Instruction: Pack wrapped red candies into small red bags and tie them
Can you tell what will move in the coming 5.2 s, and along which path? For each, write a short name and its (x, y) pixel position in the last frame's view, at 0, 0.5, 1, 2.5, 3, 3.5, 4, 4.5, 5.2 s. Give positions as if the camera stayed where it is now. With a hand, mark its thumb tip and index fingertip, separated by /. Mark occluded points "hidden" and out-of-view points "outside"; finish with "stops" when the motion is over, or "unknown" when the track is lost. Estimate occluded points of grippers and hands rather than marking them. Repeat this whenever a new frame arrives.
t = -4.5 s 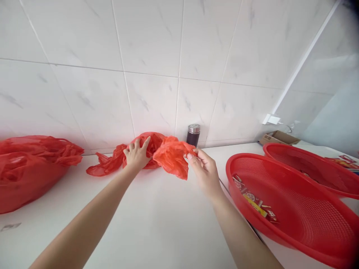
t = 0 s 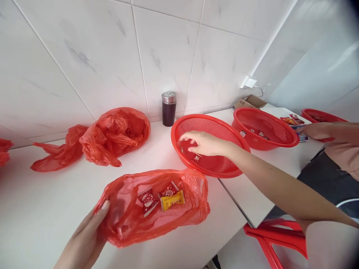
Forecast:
small red plastic bag: (154, 207) (151, 207) (151, 208) (114, 240) (111, 241) (111, 209) (132, 218) (138, 200) (143, 201)
small red wrapped candies: (196, 158) (188, 153) (197, 138) hidden hidden hidden hidden hidden hidden
left hand: (110, 203)/(116, 190) (113, 202)/(115, 194) (107, 206)/(106, 197) unknown
right hand: (191, 156)/(178, 145) (189, 158)/(186, 156) (194, 142)/(194, 140) (185, 133)/(172, 144) (98, 168)/(72, 147) (119, 181)/(113, 176) (125, 177)/(115, 179) (146, 149)/(147, 155) (155, 173)/(149, 169)

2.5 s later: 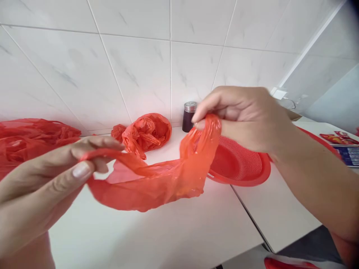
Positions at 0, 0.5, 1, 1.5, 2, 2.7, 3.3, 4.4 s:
small red plastic bag: (157, 182) (151, 188) (148, 176) (156, 192) (159, 184) (160, 190) stops
right hand: (203, 130)/(194, 133) (150, 143)/(142, 130) (155, 159)/(150, 156) (155, 161)/(148, 162) (168, 146)/(168, 152) (173, 168)/(168, 165) (174, 164)/(172, 163) (166, 175)/(166, 173)

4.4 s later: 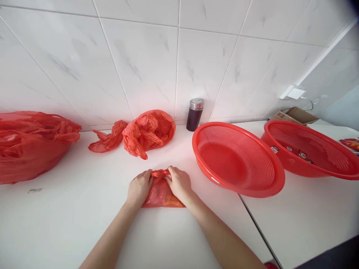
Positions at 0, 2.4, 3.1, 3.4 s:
small red plastic bag: (162, 191) outside stops
small red plastic bag: hidden (150, 156) (150, 196) (129, 199)
left hand: (151, 175)/(153, 179) (138, 170)/(135, 147) (131, 170)/(129, 185) (115, 175)/(116, 191)
right hand: (167, 176)/(167, 174) (148, 173)/(139, 172) (182, 192)/(181, 196) (187, 191)/(183, 194)

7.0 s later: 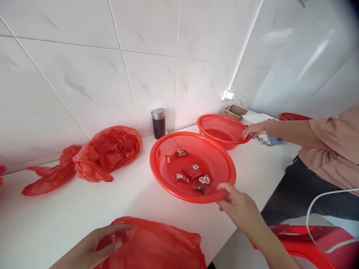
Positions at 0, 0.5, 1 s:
small red plastic bag: (169, 229) (163, 233) (158, 227)
red plastic colander basket: (192, 167) (186, 158) (186, 158)
bunch of red wrapped candies: (192, 176) (192, 176) (182, 157)
right hand: (218, 196)/(217, 192) (180, 174)/(173, 155) (178, 155)/(176, 151)

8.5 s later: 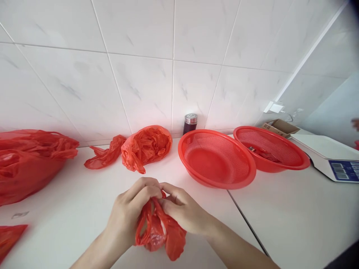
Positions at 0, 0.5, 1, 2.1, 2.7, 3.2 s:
small red plastic bag: (159, 228) (146, 234) (155, 236) (142, 231) (154, 232) (47, 248)
left hand: (151, 200)/(159, 202) (132, 205)/(135, 220) (140, 203)/(143, 213) (123, 196)/(120, 207) (152, 214)/(158, 217) (52, 220)/(46, 218)
right hand: (159, 197)/(150, 196) (181, 194)/(187, 203) (177, 212)/(182, 207) (189, 247)/(194, 251) (184, 208)/(183, 216) (184, 211)/(183, 205)

